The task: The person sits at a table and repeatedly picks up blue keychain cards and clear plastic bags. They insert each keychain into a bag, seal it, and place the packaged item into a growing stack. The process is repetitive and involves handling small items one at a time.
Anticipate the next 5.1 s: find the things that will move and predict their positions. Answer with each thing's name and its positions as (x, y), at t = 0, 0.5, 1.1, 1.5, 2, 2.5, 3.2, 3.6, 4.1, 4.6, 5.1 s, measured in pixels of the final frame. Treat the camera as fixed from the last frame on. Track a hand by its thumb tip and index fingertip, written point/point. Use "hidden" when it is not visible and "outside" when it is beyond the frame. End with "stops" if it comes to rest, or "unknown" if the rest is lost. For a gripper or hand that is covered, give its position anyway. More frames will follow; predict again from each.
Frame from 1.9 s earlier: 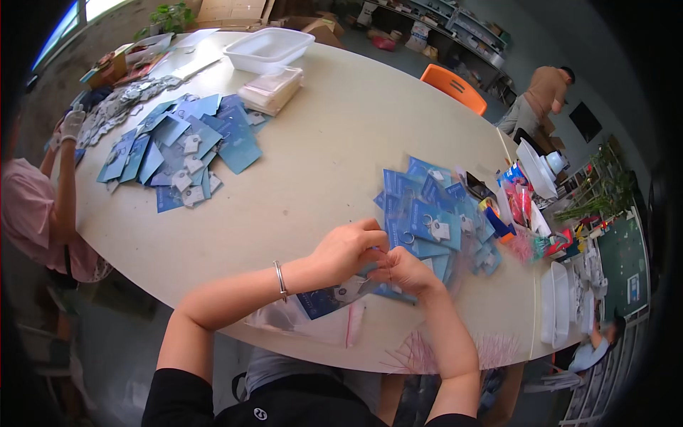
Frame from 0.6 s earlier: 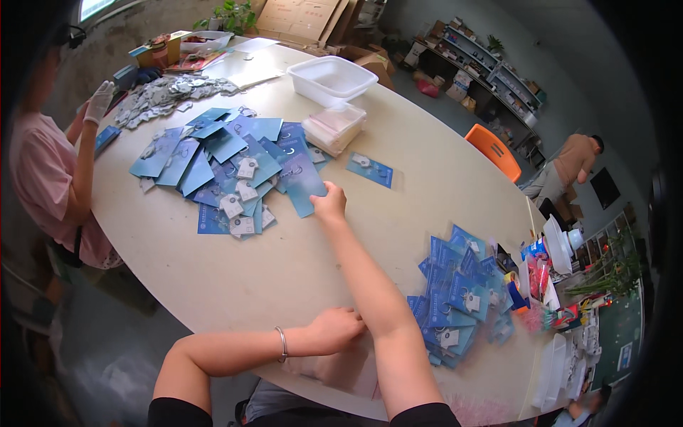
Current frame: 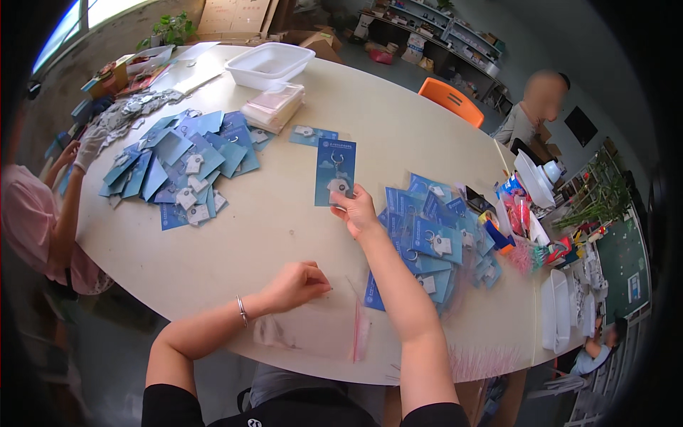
bagged blue keychain card: (314, 136) (314, 136) (314, 136) (314, 136) (314, 136) (311, 138) (315, 151) (328, 161) stops
blue keychain card: (335, 173) (375, 267) (339, 282) (293, 299) (300, 265) (326, 216) stops
clear plastic bag: (315, 301) (314, 289) (298, 290) (289, 296) (299, 265) (326, 216) stops
blue keychain card: (226, 153) (226, 153) (226, 153) (226, 153) (226, 153) (226, 153) (226, 153) (226, 153) (268, 155) (329, 161) (326, 216)
clear plastic bag: hidden hidden hidden hidden hidden hidden hidden hidden hidden (313, 293) (316, 279)
left hand: (326, 288)/(325, 288) (320, 276)/(309, 278) (321, 279)/(318, 271) (319, 275)/(315, 271) (327, 270)/(326, 259) (317, 310)/(314, 290) (321, 310)/(317, 294) (318, 308)/(319, 295) (312, 292)/(341, 286) (315, 279)/(325, 274) (317, 275)/(312, 275)
right hand: (332, 193)/(335, 185) (397, 281)/(387, 256) (362, 279)/(338, 260) (325, 284)/(311, 274) (332, 257)/(332, 257) (325, 153)/(331, 145) (322, 174)/(322, 169) (233, 159)/(245, 142) (288, 162)/(288, 152) (340, 172)/(342, 163) (344, 198)/(338, 206)

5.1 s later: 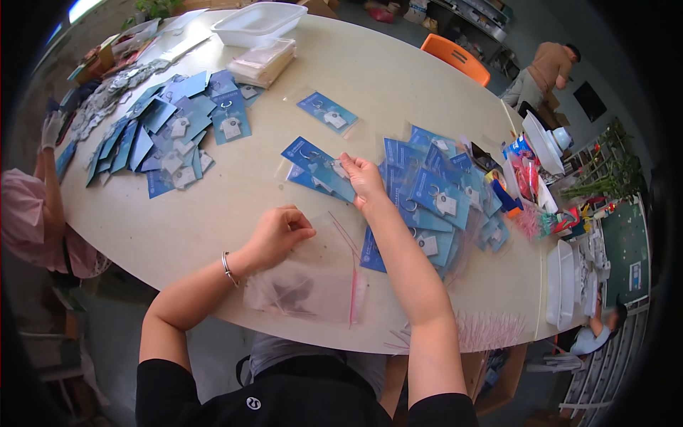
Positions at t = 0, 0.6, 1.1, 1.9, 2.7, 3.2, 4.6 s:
blue keychain card: (320, 169) (375, 207) (363, 213) (350, 214) (292, 256) (286, 228) (316, 183)
clear plastic bag: (312, 237) (309, 227) (304, 219) (300, 232) (292, 255) (286, 227) (316, 183)
blue keychain card: (229, 117) (229, 117) (229, 117) (229, 117) (229, 117) (229, 117) (381, 194)
left hand: (312, 233)/(306, 234) (308, 222)/(297, 226) (307, 221)/(297, 228) (310, 221)/(301, 227) (310, 225)/(312, 216) (321, 207)/(319, 195) (308, 248)/(309, 241)
right hand: (341, 150)/(336, 159) (391, 185)/(391, 182) (373, 186)/(373, 184) (352, 183)/(350, 181) (321, 237)/(320, 246) (327, 220)/(328, 212) (403, 203)/(401, 191)

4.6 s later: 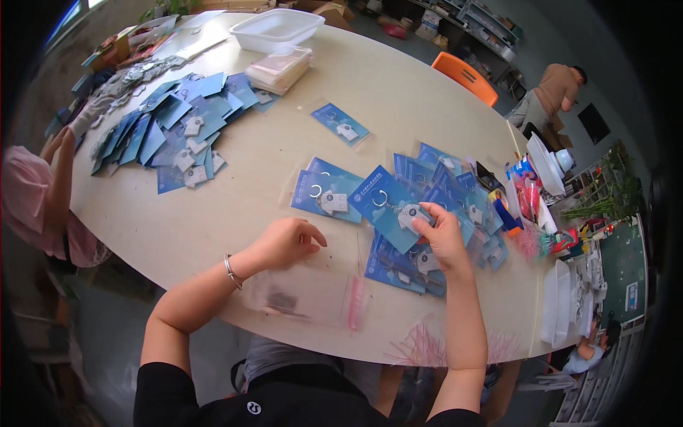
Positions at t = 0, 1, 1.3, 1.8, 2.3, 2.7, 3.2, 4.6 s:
blue keychain card: (391, 208) (383, 235) (384, 233) (368, 234) (309, 250) (277, 259) (329, 196) (329, 196)
clear plastic bag: (304, 280) (321, 239) (322, 235) (313, 246) (303, 254) (278, 260) (329, 196) (329, 196)
left hand: (316, 256)/(316, 249) (315, 244)/(303, 243) (314, 238)/(302, 241) (315, 241)/(304, 243) (316, 225)/(311, 222) (327, 233)/(328, 216) (331, 280)/(332, 261) (328, 271)/(324, 266)
right hand: (412, 218)/(410, 206) (407, 233)/(398, 219) (406, 228)/(397, 217) (387, 226)/(376, 213) (327, 233)/(320, 220) (315, 222)/(316, 223) (212, 179)/(202, 150) (276, 139)/(295, 126)

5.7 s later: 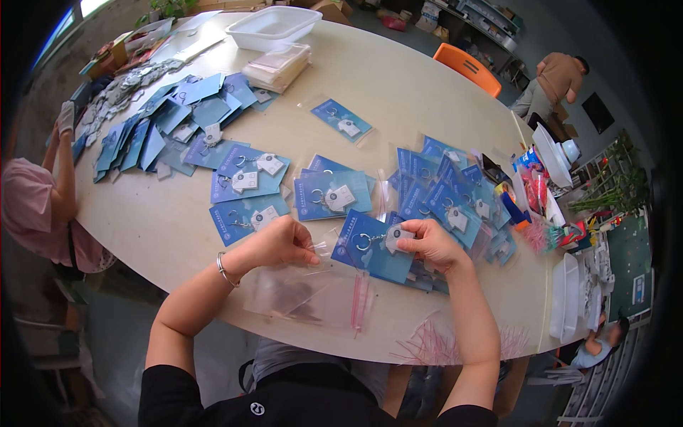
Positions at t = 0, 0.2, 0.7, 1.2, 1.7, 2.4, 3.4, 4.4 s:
blue keychain card: (374, 247) (374, 252) (378, 232) (371, 225) (363, 240) (324, 260) (358, 210) (336, 220)
clear plastic bag: (309, 264) (311, 257) (313, 248) (310, 250) (307, 256) (311, 265) (358, 210) (336, 220)
blue keychain card: (256, 165) (256, 165) (256, 165) (256, 165) (256, 165) (256, 165) (256, 165) (377, 217)
clear plastic bag: hidden hidden hidden hidden hidden hidden (315, 300) (322, 255)
left hand: (316, 263)/(305, 257) (316, 260)/(304, 254) (315, 254)/(302, 250) (316, 250)/(303, 248) (318, 250)/(305, 249) (317, 240)/(306, 235) (334, 280)/(330, 256) (322, 252)/(313, 247)
right hand: (396, 243)/(388, 234) (392, 245)/(385, 235) (397, 225)/(387, 218) (390, 218)/(381, 210) (378, 228)/(368, 217) (339, 241)/(314, 209) (396, 191)/(398, 185) (400, 218)/(399, 213)

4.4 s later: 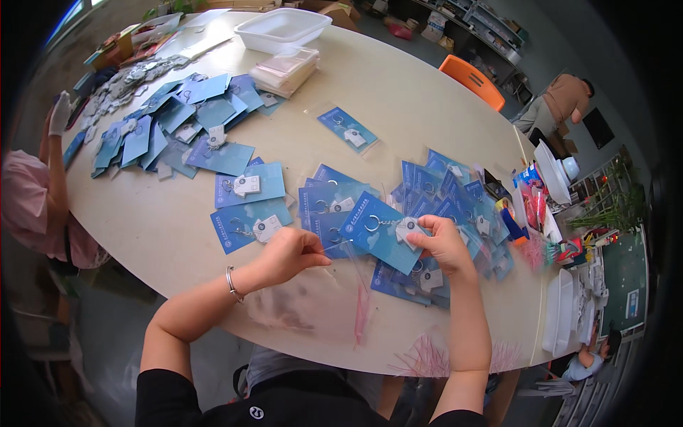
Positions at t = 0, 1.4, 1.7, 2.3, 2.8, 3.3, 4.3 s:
blue keychain card: (383, 232) (373, 267) (358, 271) (323, 280) (312, 278) (283, 267) (341, 234)
clear plastic bag: (326, 267) (311, 274) (307, 278) (301, 284) (303, 280) (283, 267) (341, 234)
blue keychain card: (249, 185) (249, 185) (249, 185) (249, 185) (249, 185) (249, 185) (268, 172)
left hand: (325, 263)/(316, 258) (325, 261)/(314, 257) (328, 262)/(322, 255) (330, 257)/(326, 251) (330, 247)/(327, 240) (348, 266)/(346, 257) (330, 273)/(331, 265)
right hand: (405, 233)/(404, 228) (396, 262)/(394, 255) (374, 264)/(371, 251) (338, 267)/(329, 239) (333, 264)/(322, 224) (324, 270)/(321, 268) (291, 167)/(298, 155)

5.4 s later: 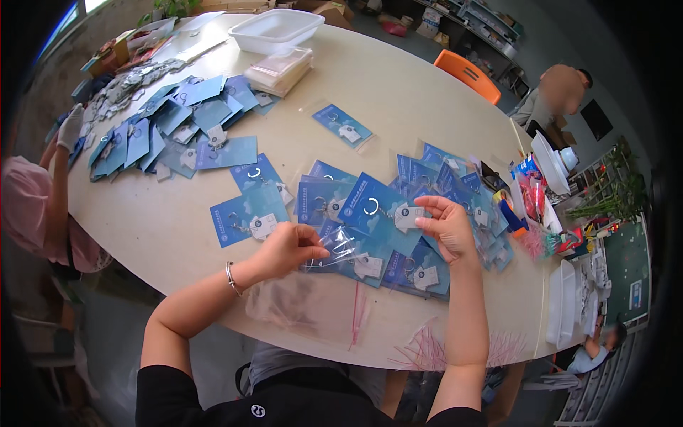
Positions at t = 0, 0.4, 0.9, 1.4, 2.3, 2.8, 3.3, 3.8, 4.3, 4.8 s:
blue keychain card: (334, 171) (334, 171) (334, 171) (334, 171) (334, 171) (334, 171) (348, 138) (355, 137) stops
blue keychain card: (326, 197) (326, 197) (326, 197) (326, 197) (326, 197) (326, 197) (339, 147) (347, 149) stops
clear plastic bag: (326, 197) (326, 197) (326, 197) (326, 197) (326, 197) (326, 197) (339, 147) (347, 149) stops
blue keychain card: (352, 256) (352, 256) (352, 256) (352, 256) (352, 256) (352, 256) (324, 200) (332, 201) (340, 203) (340, 203)
clear plastic bag: (352, 256) (352, 256) (352, 256) (352, 256) (352, 256) (352, 256) (324, 200) (332, 201) (340, 203) (340, 203)
blue keychain card: (382, 213) (373, 257) (368, 256) (329, 265) (280, 277) (332, 227) (330, 169) stops
clear plastic bag: (323, 252) (315, 263) (318, 267) (308, 272) (280, 277) (332, 227) (330, 169) stops
blue keychain card: (249, 216) (249, 216) (249, 216) (249, 216) (249, 216) (249, 216) (249, 216) (265, 179) (378, 258) (367, 262)
clear plastic bag: hidden hidden hidden hidden hidden hidden (306, 310) (308, 285) (312, 274) (307, 275)
left hand: (325, 254)/(317, 251) (324, 254)/(318, 251) (325, 253)/(325, 246) (322, 246)/(320, 240) (342, 269)/(343, 260) (327, 309)/(321, 275) (321, 300)/(319, 271) (327, 269)/(323, 266) (324, 258)/(314, 254) (324, 257)/(314, 254)
right hand: (415, 221)/(415, 199) (407, 249)/(396, 229) (394, 241)/(378, 225) (351, 246)/(335, 223) (316, 262)/(321, 260) (382, 224)/(387, 202) (317, 202)/(316, 169) (290, 190)/(293, 167) (398, 260)/(396, 240) (384, 260)/(375, 241)

